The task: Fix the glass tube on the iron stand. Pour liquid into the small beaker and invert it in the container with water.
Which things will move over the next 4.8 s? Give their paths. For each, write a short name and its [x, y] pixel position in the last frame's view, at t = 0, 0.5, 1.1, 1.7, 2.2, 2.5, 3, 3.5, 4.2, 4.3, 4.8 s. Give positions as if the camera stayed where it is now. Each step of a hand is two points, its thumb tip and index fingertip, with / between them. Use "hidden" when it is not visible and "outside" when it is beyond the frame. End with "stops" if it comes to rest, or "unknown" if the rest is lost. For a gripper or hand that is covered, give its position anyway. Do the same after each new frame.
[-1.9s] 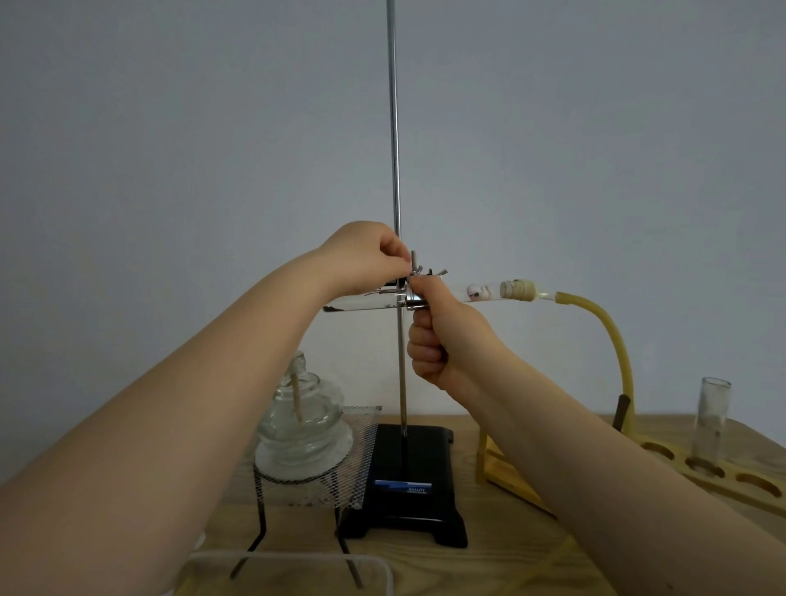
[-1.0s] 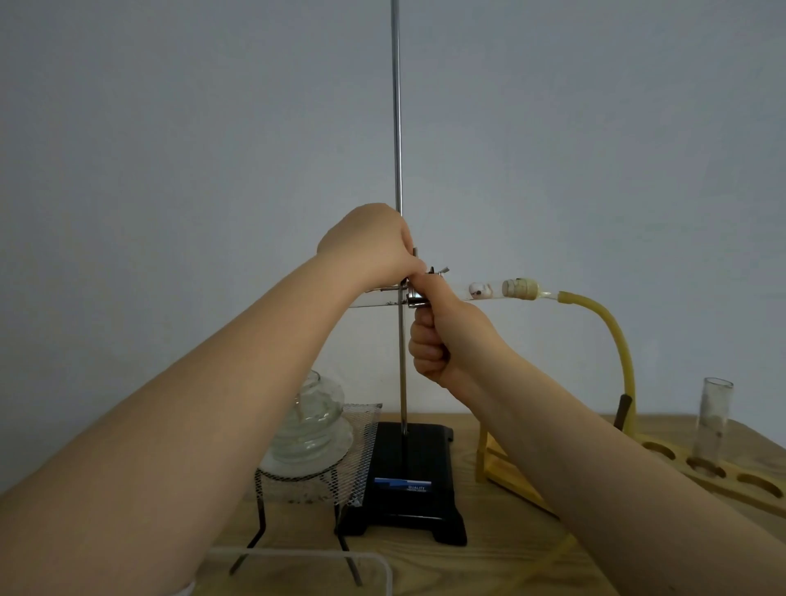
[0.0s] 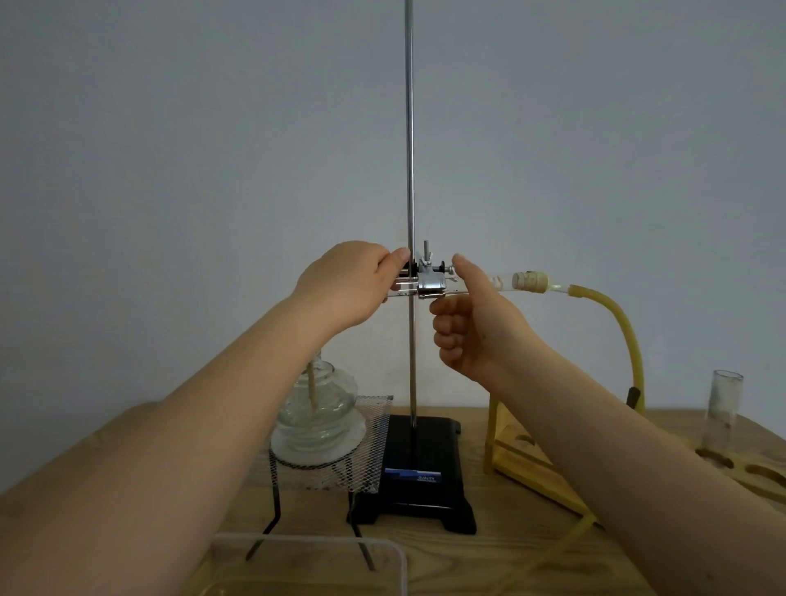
left hand: [402, 243]/[387, 283] [398, 240]/[392, 286] [391, 242]/[386, 286] [389, 242]/[383, 283] [376, 249]/[367, 285] [366, 254]/[364, 269] [316, 327]/[323, 305] [178, 448]/[201, 415] outside/[96, 554] outside/[96, 570] outside
right hand: [445, 258]/[431, 313] [429, 269]/[419, 305] [425, 272]/[414, 307] [423, 271]/[411, 307] [426, 265]/[409, 312] [419, 282]/[406, 329] [387, 375]/[391, 399] [303, 495]/[313, 501] [132, 593]/[184, 502] [124, 592]/[180, 485] [121, 571]/[196, 470]

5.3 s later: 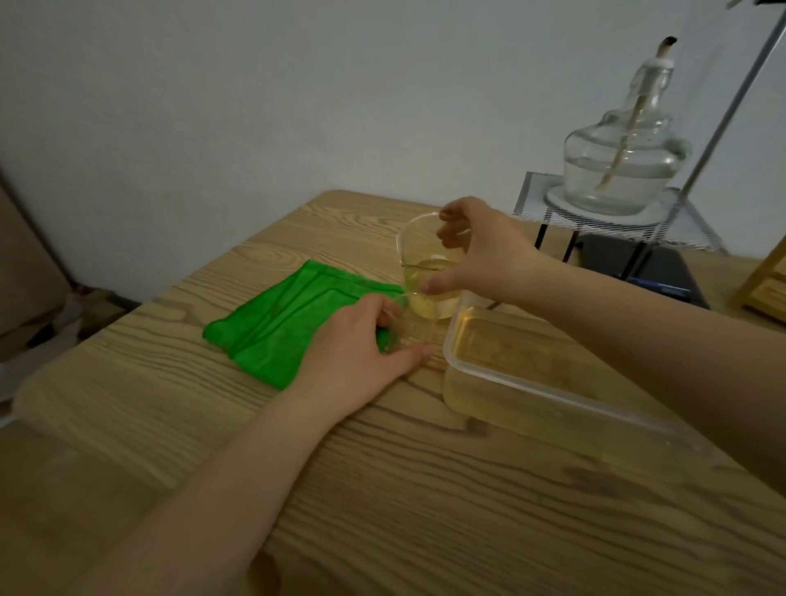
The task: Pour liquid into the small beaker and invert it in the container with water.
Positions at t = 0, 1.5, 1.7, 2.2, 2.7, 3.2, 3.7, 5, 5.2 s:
large glass beaker: [432, 265] [431, 251] [432, 251] [433, 249] [430, 250] [430, 255] [431, 249] [428, 272] [430, 273]
right hand: [415, 289]/[438, 215] [436, 278]/[407, 207] [445, 276]/[408, 205] [453, 272]/[409, 202] [455, 271]/[405, 204] [444, 277]/[403, 208] [430, 277]/[408, 200] [411, 283]/[447, 214] [410, 281]/[447, 228]

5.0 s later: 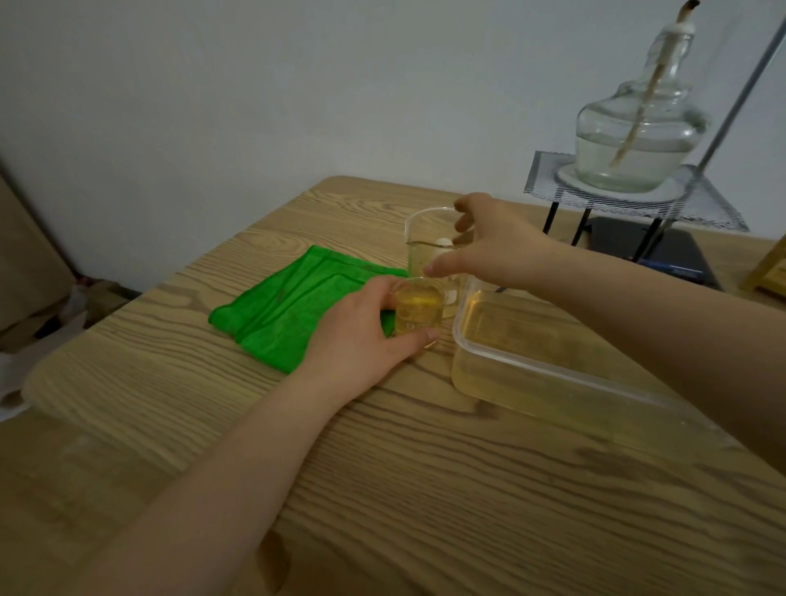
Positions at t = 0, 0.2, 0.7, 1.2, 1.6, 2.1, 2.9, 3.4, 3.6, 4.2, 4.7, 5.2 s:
small glass beaker: [419, 313] [418, 313] [419, 310] [424, 300] [427, 280] [462, 264] [533, 287] [536, 293] [534, 293] [534, 294] [535, 296] [546, 301]
square glass plate: hidden hidden hidden hidden hidden hidden hidden hidden hidden hidden [640, 297] [615, 293]
left hand: [442, 330]/[413, 280] [442, 329]/[412, 280] [445, 329]/[416, 281] [449, 317]/[417, 270] [454, 299]/[423, 252] [496, 285]/[466, 235] [569, 308]/[530, 255] [571, 314]/[532, 263] [568, 315]/[527, 261] [569, 315]/[532, 265] [574, 316]/[527, 262] [593, 322]/[536, 268]
right hand: [419, 266]/[455, 196] [418, 264]/[455, 210] [441, 261]/[475, 227] [494, 270]/[489, 226] [507, 275]/[494, 233] [528, 343]/[522, 330] [582, 365]/[553, 367] [574, 364]/[551, 366] [582, 355]/[576, 367] [576, 364]/[573, 368] [650, 301]/[627, 311] [623, 278]/[599, 288]

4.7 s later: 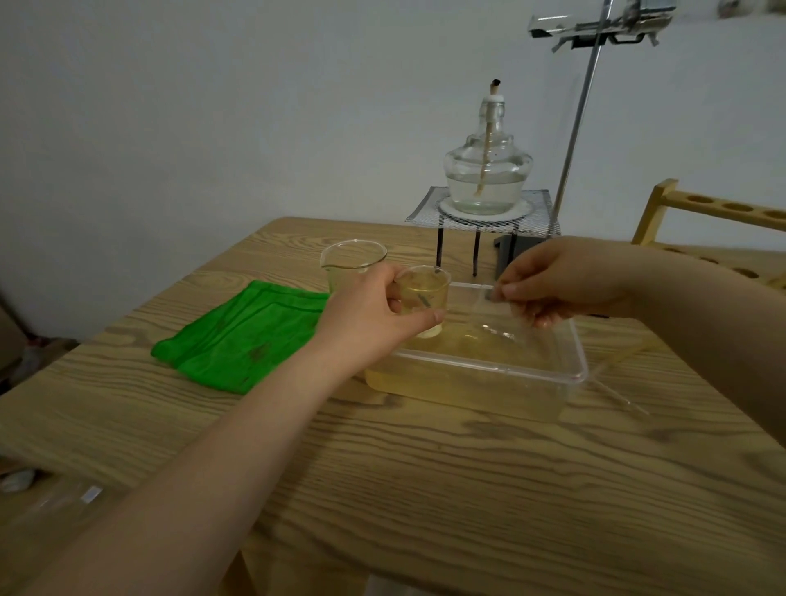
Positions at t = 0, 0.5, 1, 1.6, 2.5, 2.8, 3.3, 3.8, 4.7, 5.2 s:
small glass beaker: [422, 301] [430, 304] [438, 308] [435, 307] [432, 309] [434, 304] [457, 278] [459, 282] [463, 284] [466, 287]
square glass plate: [497, 294] [476, 292] [445, 287] [437, 284] [431, 286] [433, 287] [453, 308] [451, 314] [459, 320] [463, 323]
left hand: [448, 313]/[418, 275] [460, 316]/[425, 280] [467, 322]/[429, 282] [457, 321]/[430, 284] [462, 324]/[431, 283] [460, 331]/[423, 270] [395, 251]/[401, 242] [456, 333]/[442, 237] [463, 243]/[450, 294] [468, 245]/[455, 291]
right hand: [504, 296]/[491, 305] [478, 280]/[466, 289] [448, 278]/[460, 282] [427, 265]/[431, 292] [427, 282]/[425, 302] [426, 285]/[429, 301] [454, 314]/[449, 242] [448, 310]/[447, 242] [456, 312]/[447, 249] [455, 322]/[452, 231]

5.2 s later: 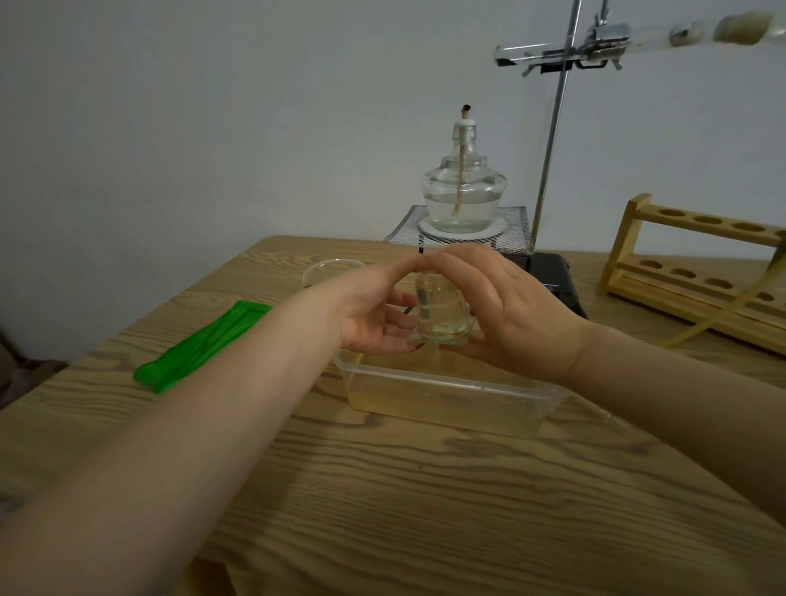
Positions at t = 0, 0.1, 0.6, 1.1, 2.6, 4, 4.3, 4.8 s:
small glass beaker: [442, 305] [441, 305] [437, 314] [440, 337] [444, 360] [435, 364] [438, 370] [439, 372]
square glass plate: [440, 340] [440, 341] [434, 348] [434, 368] hidden hidden hidden hidden
left hand: [443, 264]/[433, 309] [442, 264]/[434, 309] [436, 281]/[422, 312] [448, 304]/[430, 323] [457, 336]/[451, 352] [443, 344]/[428, 354] [436, 338]/[433, 356] [435, 349]/[431, 359]
right hand: [433, 340]/[425, 252] [439, 344]/[432, 248] [479, 318]/[457, 278] [419, 336]/[427, 310] [425, 378]/[413, 354] [419, 383]/[404, 350] [418, 355]/[400, 342] [424, 366]/[419, 355]

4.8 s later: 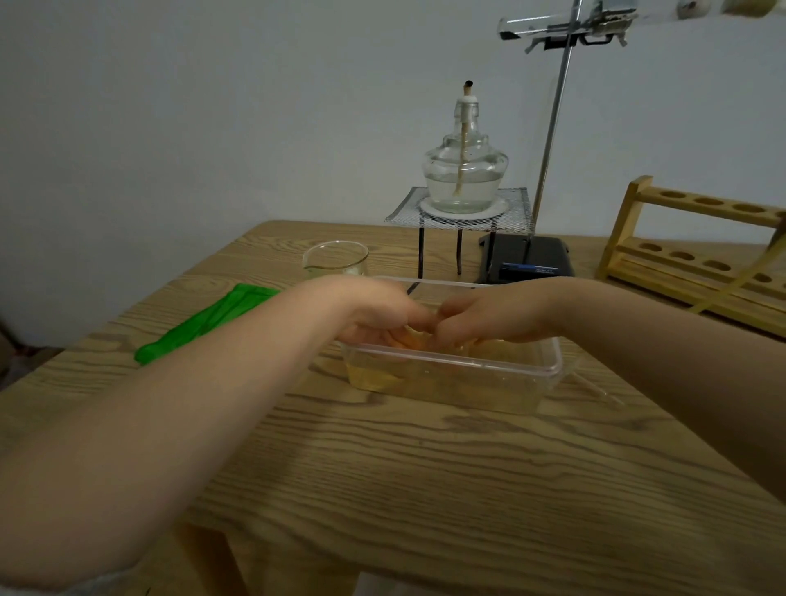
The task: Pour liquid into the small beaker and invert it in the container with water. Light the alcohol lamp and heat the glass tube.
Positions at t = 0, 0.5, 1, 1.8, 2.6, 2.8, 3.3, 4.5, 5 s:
left hand: [436, 329]/[431, 339] [437, 313]/[437, 312] [448, 278]/[451, 273] [462, 296]/[464, 285] [459, 316]/[470, 298] [458, 295]/[475, 283] [457, 305]/[476, 298] [233, 348]/[245, 336] [239, 359]/[244, 327]
right hand: [425, 345]/[420, 336] [428, 335]/[426, 331] [450, 298]/[448, 294] [461, 320]/[465, 307] [481, 330]/[462, 311] [479, 305]/[465, 293] [480, 321]/[460, 308] [254, 361]/[259, 344] [243, 360]/[245, 323]

